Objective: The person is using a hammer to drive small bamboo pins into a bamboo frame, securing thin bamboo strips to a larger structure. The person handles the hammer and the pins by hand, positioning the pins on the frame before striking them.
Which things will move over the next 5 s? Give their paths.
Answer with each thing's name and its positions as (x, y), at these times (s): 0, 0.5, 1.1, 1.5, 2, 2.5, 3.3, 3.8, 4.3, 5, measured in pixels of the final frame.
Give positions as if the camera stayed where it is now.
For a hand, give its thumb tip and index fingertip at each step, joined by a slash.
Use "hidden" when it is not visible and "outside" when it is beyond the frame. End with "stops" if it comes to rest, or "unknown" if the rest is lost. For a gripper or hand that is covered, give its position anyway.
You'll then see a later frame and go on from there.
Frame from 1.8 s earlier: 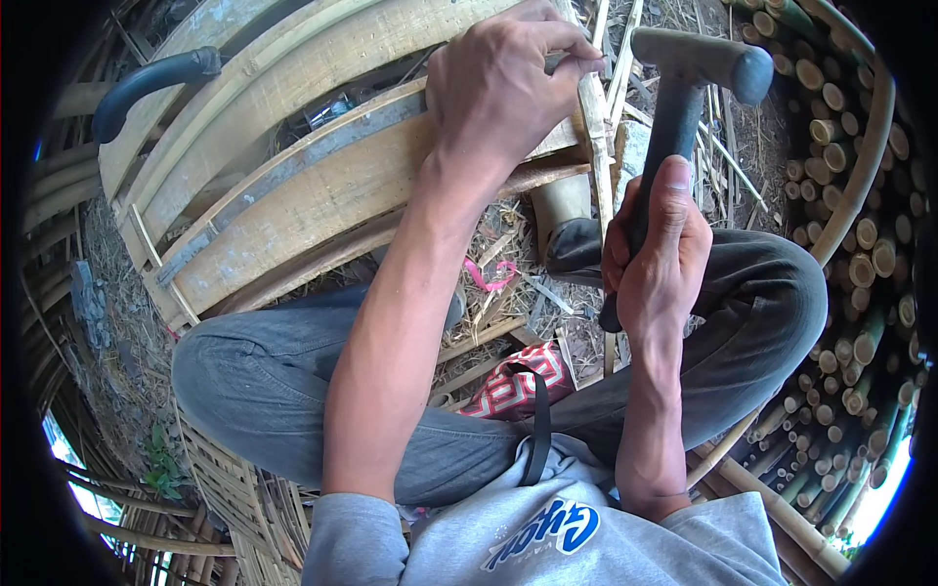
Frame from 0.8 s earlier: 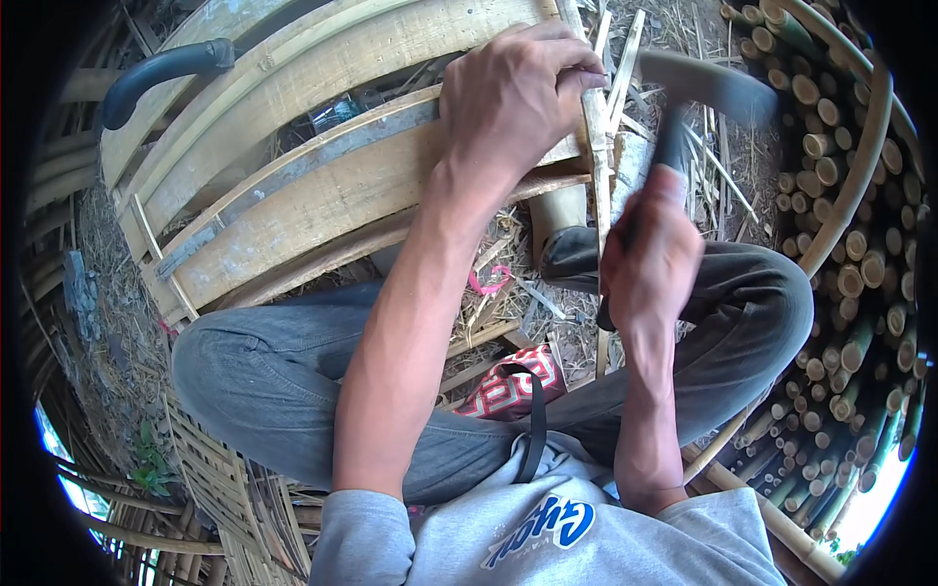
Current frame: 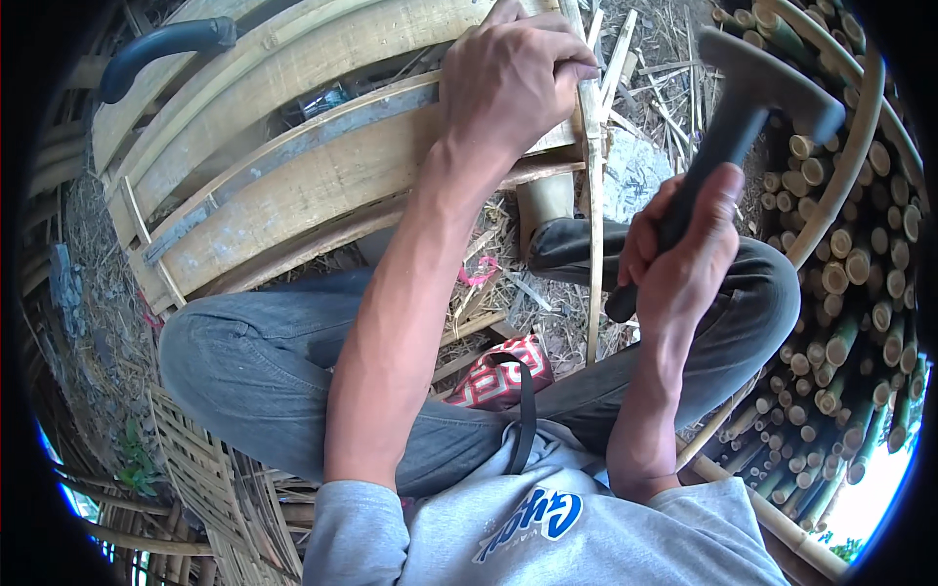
hammer with dark handle: (725, 144) (667, 141) (634, 138) (682, 165) (706, 151) (734, 183) (635, 159) (652, 142) (651, 129) (635, 126)
long flat grey strip: (352, 122) (354, 119) (344, 121) (344, 118) (333, 122) (333, 122) (353, 119) (357, 115) (354, 118) (345, 117)
left hand: (592, 69)/(586, 62) (583, 76)/(557, 57) (573, 78)/(566, 61) (571, 73)/(562, 66) (563, 66)/(559, 62) (565, 67)/(559, 60) (595, 73)/(553, 66) (592, 57)/(579, 52) (600, 60)/(585, 56) (593, 69)/(581, 59)
right hand: (724, 170)/(646, 223) (678, 171)/(621, 228) (652, 153)/(617, 206) (649, 167)/(616, 213) (714, 166)/(652, 222) (737, 207)/(649, 230) (647, 170)/(596, 220) (665, 163)/(614, 222) (652, 145)/(612, 208) (656, 144)/(618, 205)

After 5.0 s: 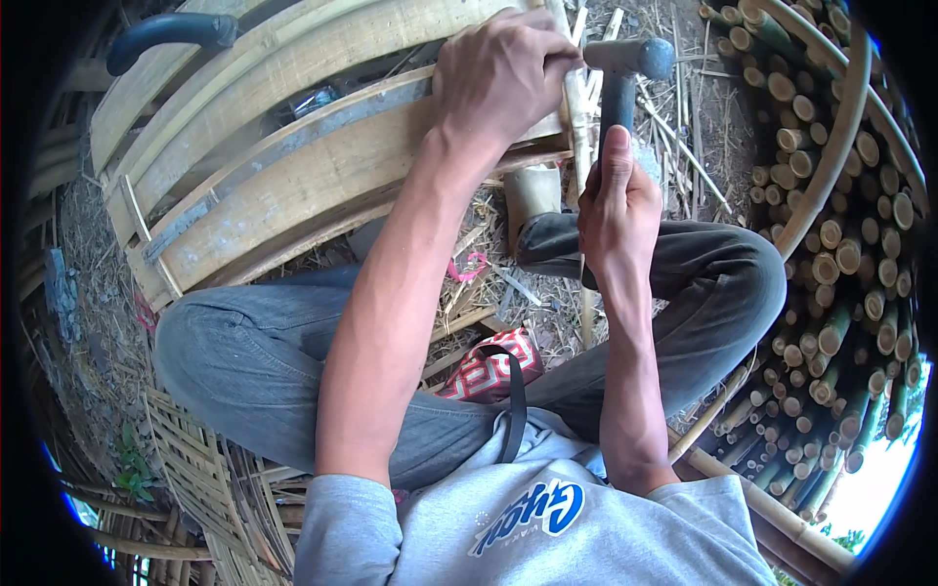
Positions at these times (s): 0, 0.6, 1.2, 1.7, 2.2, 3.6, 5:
hammer with dark handle: (617, 120) (639, 133) (649, 140) (654, 130) (615, 123) (730, 164) (690, 187)
long flat grey strip: (340, 114) (338, 117) (339, 117) (339, 116) (345, 114) (337, 115) (313, 117)
slatted bamboo frame: (308, 107) (308, 107) (308, 107) (308, 107) (308, 107) (308, 107) (294, 132)
left hand: (577, 67)/(566, 58) (576, 64)/(569, 56) (575, 63)/(566, 59) (573, 62)/(563, 55) (574, 63)/(560, 53) (567, 68)/(559, 46) (547, 44)/outside
right hand: (637, 136)/(602, 196) (644, 141)/(607, 192) (651, 150)/(603, 202) (664, 153)/(607, 194) (638, 139)/(595, 195) (745, 188)/(651, 198) (720, 184)/(653, 214)

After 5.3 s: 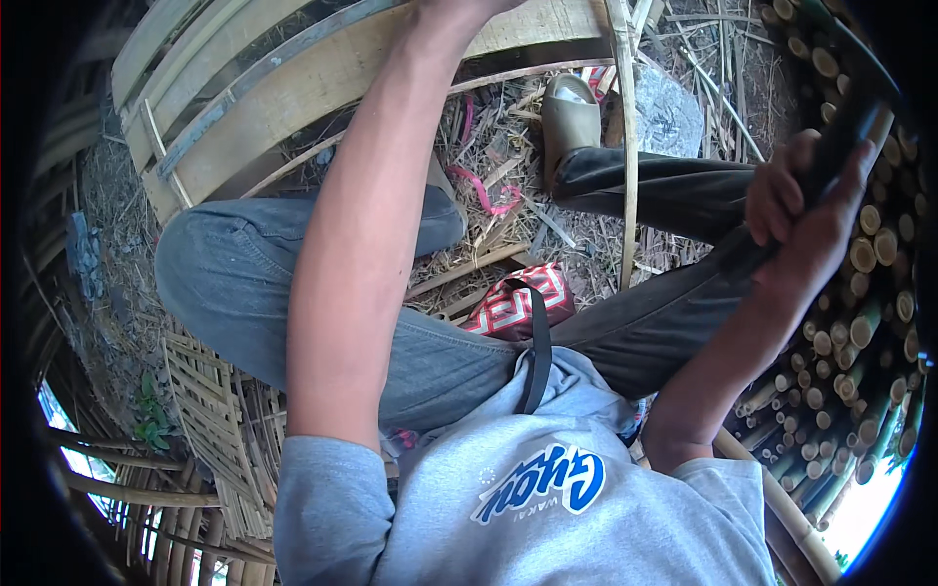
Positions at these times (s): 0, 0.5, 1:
hammer with dark handle: (838, 144) (792, 151) (686, 109)
long flat grey strip: (344, 21) (365, 5) outside
slatted bamboo frame: (322, 35) outside outside
right hand: (865, 147)/(790, 152) (815, 157)/(762, 174) (639, 91)/(655, 138)

